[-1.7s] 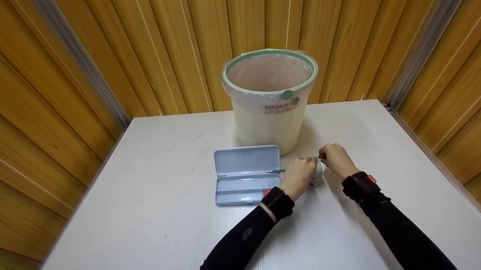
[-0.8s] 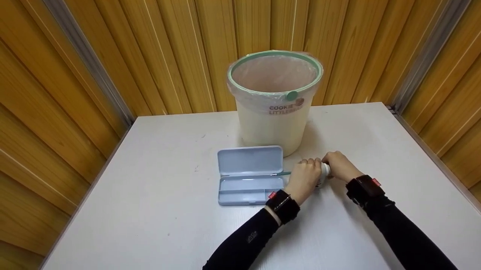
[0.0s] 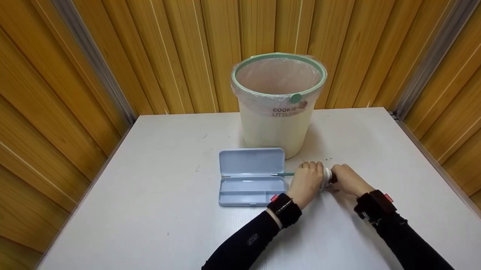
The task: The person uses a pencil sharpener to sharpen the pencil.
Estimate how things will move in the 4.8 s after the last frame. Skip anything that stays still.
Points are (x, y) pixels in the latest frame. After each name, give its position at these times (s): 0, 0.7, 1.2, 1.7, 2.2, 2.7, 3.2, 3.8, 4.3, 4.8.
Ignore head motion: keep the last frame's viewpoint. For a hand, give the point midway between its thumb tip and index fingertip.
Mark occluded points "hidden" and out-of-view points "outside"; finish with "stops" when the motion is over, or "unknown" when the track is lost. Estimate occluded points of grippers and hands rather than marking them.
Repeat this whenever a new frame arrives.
right hand: (332, 190) (337, 196) (337, 197) (337, 197) (341, 183) (340, 174) (339, 169) (338, 165) (336, 162) (335, 162)

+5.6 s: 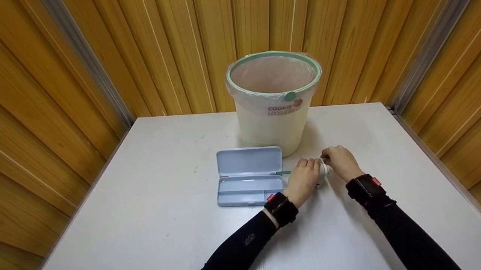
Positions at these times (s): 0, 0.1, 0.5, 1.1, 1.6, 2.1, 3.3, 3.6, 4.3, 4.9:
right hand: (326, 162) (326, 163) (329, 168) (327, 176) (329, 179) (332, 190) (338, 177) (337, 170) (332, 159) (328, 161)

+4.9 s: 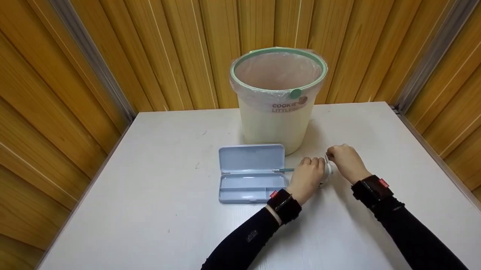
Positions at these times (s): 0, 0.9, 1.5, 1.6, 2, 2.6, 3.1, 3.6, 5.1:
right hand: (331, 159) (333, 169) (335, 176) (336, 176) (334, 187) (338, 192) (339, 190) (341, 188) (339, 163)

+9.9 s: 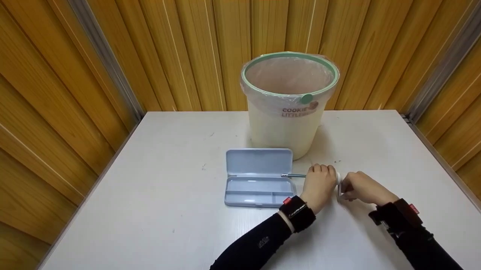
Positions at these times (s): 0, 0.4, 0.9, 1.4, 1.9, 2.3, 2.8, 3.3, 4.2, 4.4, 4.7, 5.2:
right hand: (345, 201) (350, 200) (350, 198) (350, 196) (352, 183) (348, 170) (346, 167) (342, 167) (342, 181) (344, 183) (345, 188) (342, 196)

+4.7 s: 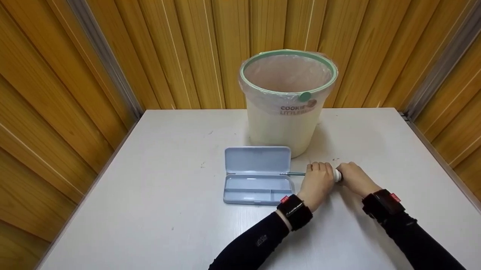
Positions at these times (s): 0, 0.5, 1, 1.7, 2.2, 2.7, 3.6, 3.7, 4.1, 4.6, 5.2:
right hand: (343, 185) (340, 193) (344, 197) (347, 199) (349, 191) (349, 177) (345, 165) (345, 164) (344, 163) (343, 164) (338, 172)

